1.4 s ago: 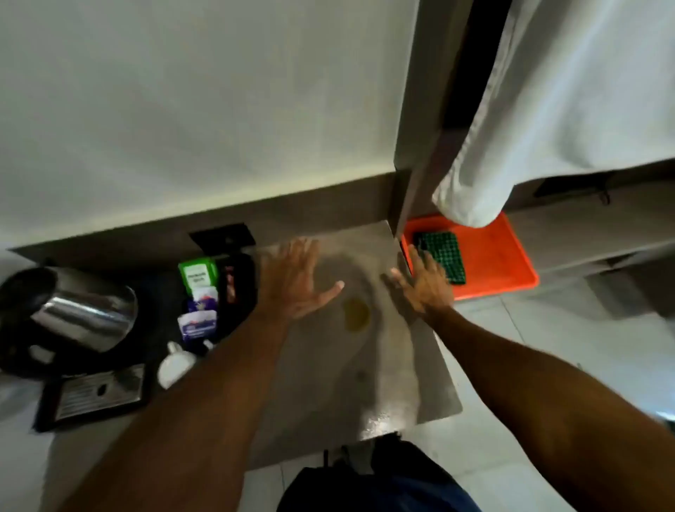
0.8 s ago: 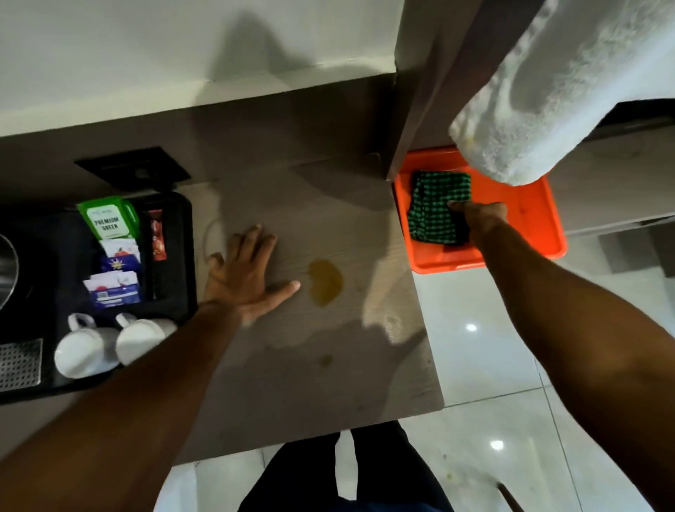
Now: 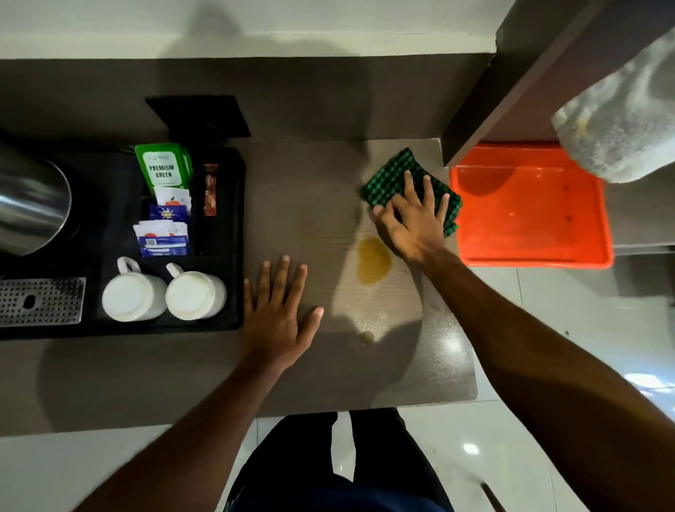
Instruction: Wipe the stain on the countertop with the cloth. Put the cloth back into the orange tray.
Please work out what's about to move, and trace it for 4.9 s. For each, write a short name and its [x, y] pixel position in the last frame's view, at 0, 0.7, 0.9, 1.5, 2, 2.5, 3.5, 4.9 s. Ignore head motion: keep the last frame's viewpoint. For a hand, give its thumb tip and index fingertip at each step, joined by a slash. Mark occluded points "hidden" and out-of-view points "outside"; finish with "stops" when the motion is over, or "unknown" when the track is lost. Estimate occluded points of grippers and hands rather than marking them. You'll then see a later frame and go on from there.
green and black checked cloth: [410, 193] [393, 200] [369, 241] [375, 264] [409, 312] [382, 245] [380, 352] [522, 324]
left hand: [317, 308]/[300, 268] [312, 332]/[297, 286] [313, 333]/[298, 287] [311, 334]/[296, 289] [312, 331]/[295, 285] [311, 331]/[296, 288] [310, 332]/[294, 286] [354, 296]/[340, 252]
right hand: [377, 211]/[387, 222] [369, 201]/[374, 170] [356, 258]/[340, 228] [359, 284]/[346, 254] [391, 291]/[425, 276] [363, 260]/[358, 227] [348, 357]/[357, 319] [536, 321]/[541, 292]

